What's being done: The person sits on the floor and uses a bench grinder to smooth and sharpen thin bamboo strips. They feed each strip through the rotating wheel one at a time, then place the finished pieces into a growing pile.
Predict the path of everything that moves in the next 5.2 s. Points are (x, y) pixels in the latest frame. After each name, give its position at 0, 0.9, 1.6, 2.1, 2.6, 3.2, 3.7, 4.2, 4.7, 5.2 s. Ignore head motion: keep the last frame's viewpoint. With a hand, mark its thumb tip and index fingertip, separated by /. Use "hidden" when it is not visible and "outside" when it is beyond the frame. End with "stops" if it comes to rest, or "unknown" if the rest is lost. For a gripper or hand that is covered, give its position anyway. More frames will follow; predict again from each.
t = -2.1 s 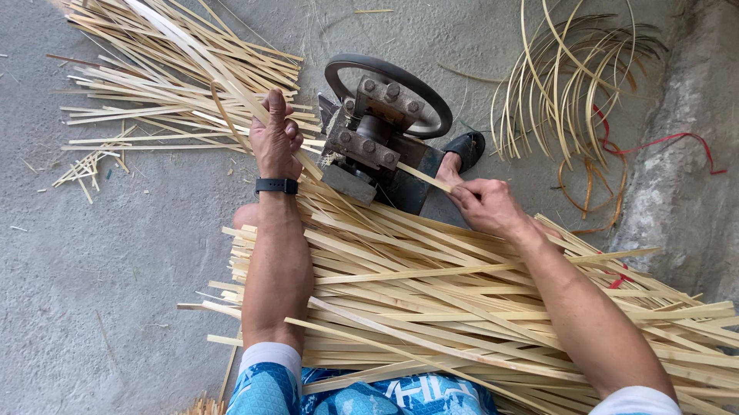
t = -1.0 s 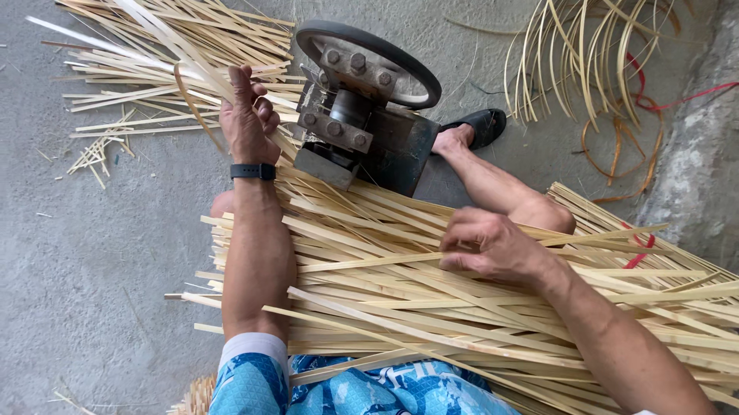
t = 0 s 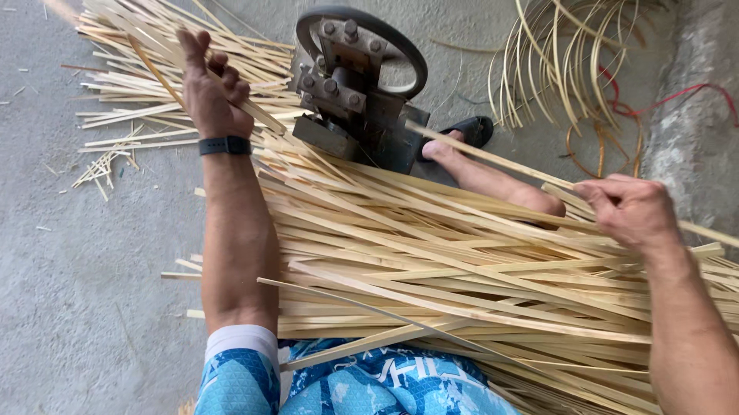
bunch of bamboo strips: (173, 55) (189, 30) (166, 51) (173, 48) (186, 43) (186, 43) (183, 45) (185, 44) stops
thin bamboo strip: (573, 187) (411, 133) (134, 47) hidden hidden hidden hidden hidden hidden hidden
thin bamboo strip: hidden hidden hidden (542, 174) (431, 139) (422, 130) (403, 130) hidden hidden hidden
thin bamboo strip: hidden hidden hidden hidden hidden hidden hidden hidden (528, 176) (427, 140)
left hand: (181, 37)/(207, 32) (229, 45)/(246, 44) (198, 55)/(217, 46) (200, 50)/(226, 45) (217, 44)/(237, 53) (220, 43)/(233, 52) (222, 44)/(228, 57) (223, 43)/(230, 56) (222, 47)/(230, 58) (226, 48)/(236, 50)
right hand: (581, 190)/(578, 185) (454, 162)/(459, 157) (434, 206)/(431, 201) (494, 161)/(493, 160) (461, 153)/(461, 157) (472, 157)/(473, 160) (435, 142)/(435, 146) (432, 186)/(432, 183) (512, 177)/(508, 168) (463, 156)/(462, 155)

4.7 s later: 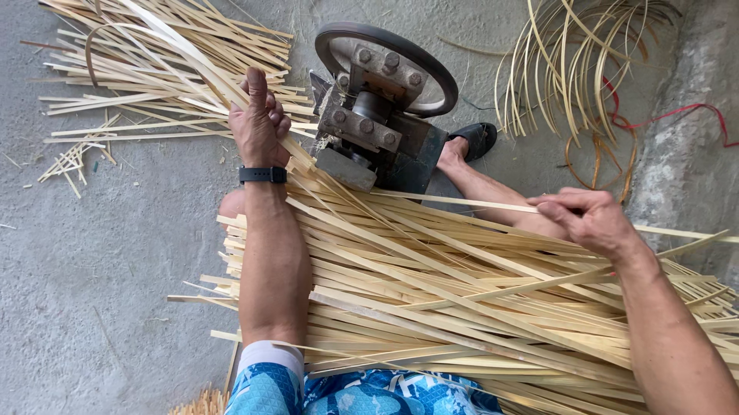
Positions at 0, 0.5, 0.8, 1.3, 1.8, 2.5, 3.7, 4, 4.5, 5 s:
bunch of bamboo strips: (212, 71) (217, 72) (227, 70) (221, 69) (219, 68) (218, 65) (186, 87) (203, 71) (211, 65) (215, 67)
thin bamboo strip: (554, 212) (448, 167) (431, 161) hidden hidden hidden hidden hidden hidden hidden
thin bamboo strip: hidden hidden hidden (531, 214) (541, 197) (428, 159) hidden hidden hidden hidden
thin bamboo strip: hidden hidden hidden hidden hidden hidden (566, 208) (519, 191) (430, 159) hidden
left hand: (254, 73)/(256, 81) (259, 76)/(263, 73) (266, 74)/(274, 76) (259, 70)/(265, 76) (260, 73)/(266, 77) (267, 73)/(273, 72) (215, 78)/(239, 72) (238, 73)/(255, 72) stops
right hand: (538, 213)/(533, 202) (485, 186)/(483, 184) (482, 182)/(479, 189) (489, 211)/(489, 210) (503, 187)/(502, 182) (470, 180)/(468, 180) (482, 178)/(479, 180) (468, 173)/(469, 176) (462, 177)/(459, 180) (454, 222)/(455, 222)

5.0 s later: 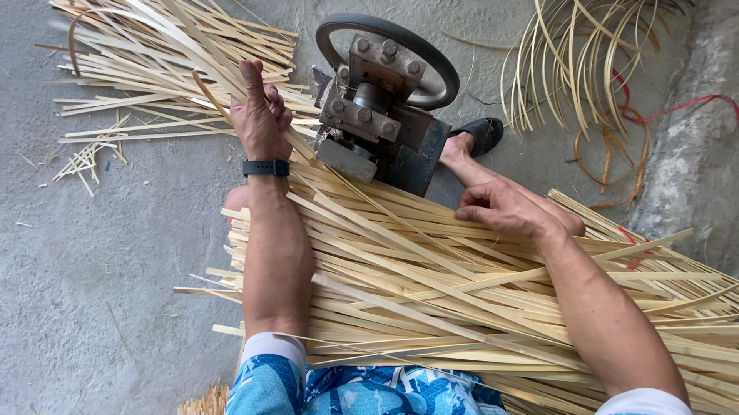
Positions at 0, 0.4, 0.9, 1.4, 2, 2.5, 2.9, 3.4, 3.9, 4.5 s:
bunch of bamboo strips: (219, 65) (213, 67) (219, 65) (225, 66) (228, 65) (227, 56) (229, 60) (238, 57) (196, 66) (211, 63)
thin bamboo strip: hidden (547, 195) (557, 192) (440, 163) hidden hidden hidden hidden hidden hidden
thin bamboo strip: hidden hidden hidden hidden (550, 207) (573, 190) (441, 158) (222, 59) hidden hidden
short bamboo strip: hidden hidden hidden hidden hidden (454, 173) (454, 173) (451, 177) (495, 183) (417, 148)
left hand: (245, 67)/(261, 67) (244, 69)/(262, 68) (249, 70)/(263, 73) (255, 70)/(268, 78) (259, 66)/(270, 70) (257, 63)/(270, 65) (264, 70)/(277, 69) (267, 69)/(283, 67) (230, 74)/(249, 67) (246, 72)/(262, 68)
right hand: (456, 217)/(458, 217) (510, 193)/(506, 187) (558, 194)/(564, 189) (487, 191)/(485, 198) (514, 203)/(513, 205) (573, 197)/(577, 191) (481, 179)/(476, 182) (448, 203)/(444, 186) (475, 189)/(470, 185) (423, 152)/(434, 143)

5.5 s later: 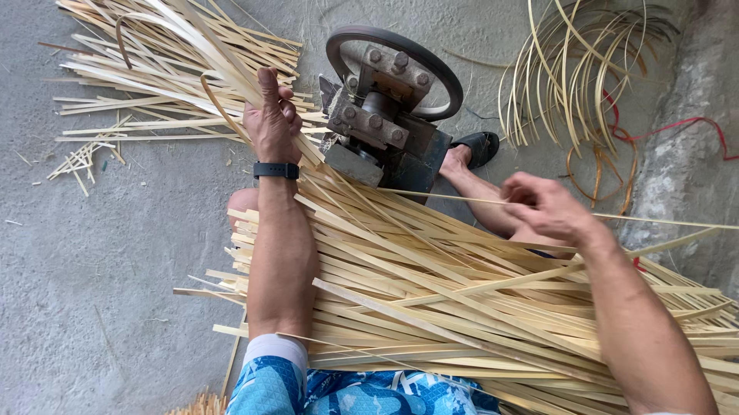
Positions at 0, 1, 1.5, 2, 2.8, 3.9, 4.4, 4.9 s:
bunch of bamboo strips: (231, 67) (240, 63) (241, 66) (201, 72) (224, 67) (228, 62) stops
thin bamboo strip: (554, 210) (443, 168) hidden hidden hidden hidden hidden hidden
thin bamboo strip: hidden hidden (507, 222) (571, 208) (440, 163) hidden hidden hidden
thin bamboo strip: hidden hidden hidden hidden hidden (580, 210) (449, 169) (433, 164)
left hand: (265, 71)/(277, 75) (276, 74)/(288, 75) (264, 72)/(282, 71) (228, 81)/(253, 75) (257, 72)/(270, 75) (261, 70)/(273, 72) stops
right hand: (504, 208)/(501, 200) (471, 185)/(471, 195) (481, 223)/(482, 224) (514, 191)/(515, 188) (464, 180)/(462, 184) (522, 184)/(514, 180) (459, 174)/(458, 167) (460, 177)/(458, 182)

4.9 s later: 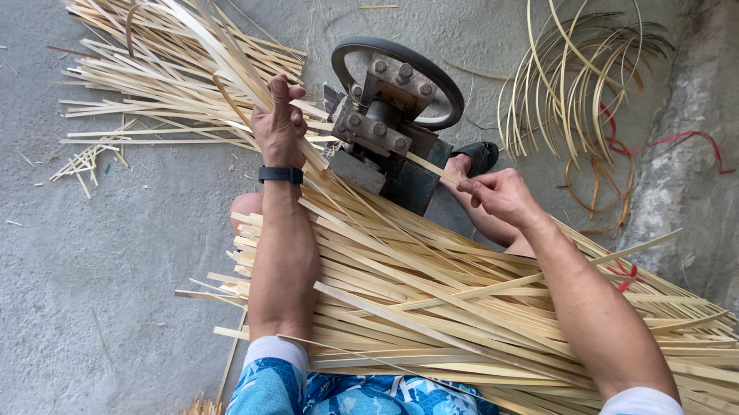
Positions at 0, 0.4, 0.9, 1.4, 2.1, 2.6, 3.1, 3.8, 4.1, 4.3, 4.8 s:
bunch of bamboo strips: (242, 71) (250, 81) (238, 68) (243, 69) (249, 73) (244, 74) (230, 79) (225, 84) (226, 92) (228, 90) (234, 88)
thin bamboo strip: (531, 279) (531, 279) (560, 260) (577, 211) (468, 177) hidden hidden hidden hidden hidden hidden
thin bamboo strip: hidden hidden hidden hidden hidden hidden (564, 228) (568, 222) (472, 179) (450, 171) hidden
left hand: (275, 81)/(284, 82) (279, 85)/(287, 81) (259, 67)/(275, 62) (273, 73)/(284, 77) (268, 77)/(290, 79) (265, 74)/(281, 73) (247, 73)/(263, 61) (248, 86)/(268, 81) (259, 82)/(270, 89) (253, 83)/(272, 80) (258, 81)/(277, 76)
right hand: (463, 183)/(461, 189) (485, 234)/(483, 232) (566, 269)/(564, 256) (558, 213)/(569, 209) (503, 206)/(506, 201) (536, 233)/(532, 226) (573, 225)/(572, 227) (517, 196)/(518, 192) (485, 186)/(483, 182) (490, 190)/(488, 193) (480, 248)/(478, 243)

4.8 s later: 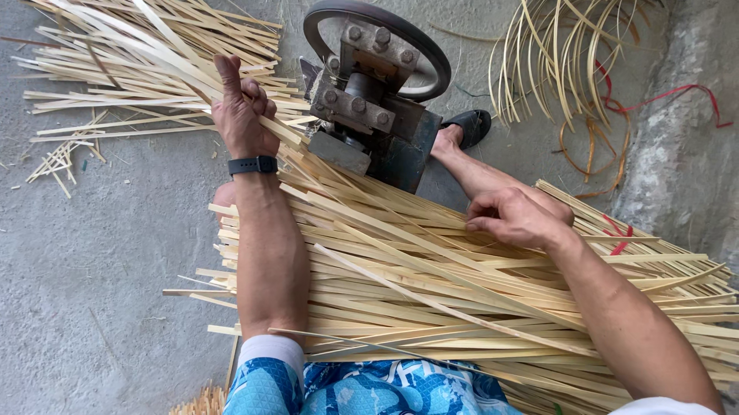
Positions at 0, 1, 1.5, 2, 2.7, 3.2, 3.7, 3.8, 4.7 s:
bunch of bamboo strips: (194, 71) (193, 64) (197, 70) (196, 72) (198, 68) (202, 60) (202, 61) (203, 59) (210, 60)
thin bamboo strip: hidden (564, 191) (432, 155) hidden hidden hidden hidden hidden hidden
thin bamboo strip: hidden hidden hidden (535, 190) (468, 163) (219, 69) hidden hidden hidden
left hand: (220, 62)/(243, 56) (223, 61)/(242, 60) (229, 65)/(245, 66) (226, 64)/(242, 66) (235, 64)/(245, 66) (237, 61)/(250, 64) (237, 60)/(251, 63) (238, 59)/(251, 62) (242, 59)/(257, 62)
right hand: (469, 228)/(466, 224) (493, 176)/(497, 163) (458, 168)/(457, 173) (497, 197)/(494, 194) (485, 171)/(482, 168) (454, 207)/(451, 192) (572, 191)/(570, 192) (562, 190)/(559, 189) (452, 221)/(449, 216)

